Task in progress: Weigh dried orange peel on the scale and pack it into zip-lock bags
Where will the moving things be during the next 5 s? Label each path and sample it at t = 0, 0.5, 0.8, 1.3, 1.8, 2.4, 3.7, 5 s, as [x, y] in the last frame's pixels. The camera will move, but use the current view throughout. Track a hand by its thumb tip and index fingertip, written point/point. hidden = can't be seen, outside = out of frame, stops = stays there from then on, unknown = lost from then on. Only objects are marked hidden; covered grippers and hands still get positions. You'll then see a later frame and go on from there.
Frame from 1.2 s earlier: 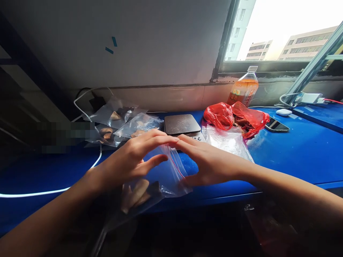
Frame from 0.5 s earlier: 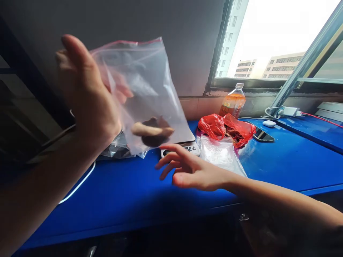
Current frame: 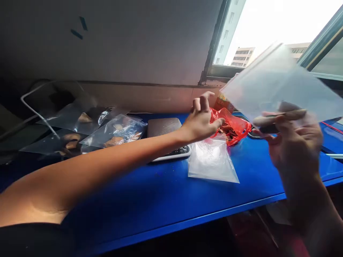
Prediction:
clear zip-lock bag: [279, 89] [281, 112] [235, 100] [265, 98] [199, 176] [125, 218] [130, 235] [126, 235]
red plastic bag of dried orange peel: [229, 126] [224, 118] [222, 112] [216, 119] [221, 119] stops
small bunch of dried orange peel pieces: [279, 118] [297, 124] [237, 105] hidden hidden hidden hidden hidden
left hand: [221, 123]/[219, 102] [214, 92]/[216, 85] [217, 76]/[220, 71] [211, 87]/[209, 87] [170, 141]/[171, 144] [139, 170]/[138, 171] [150, 181]/[157, 177] [93, 193]/[105, 183]
right hand: [272, 119]/[277, 112] [274, 128]/[281, 122] [241, 98]/[241, 101] [296, 98]/[291, 97] [259, 101]/[230, 118] [168, 168]/[173, 176] [166, 179]/[168, 184] [167, 179]/[162, 179]

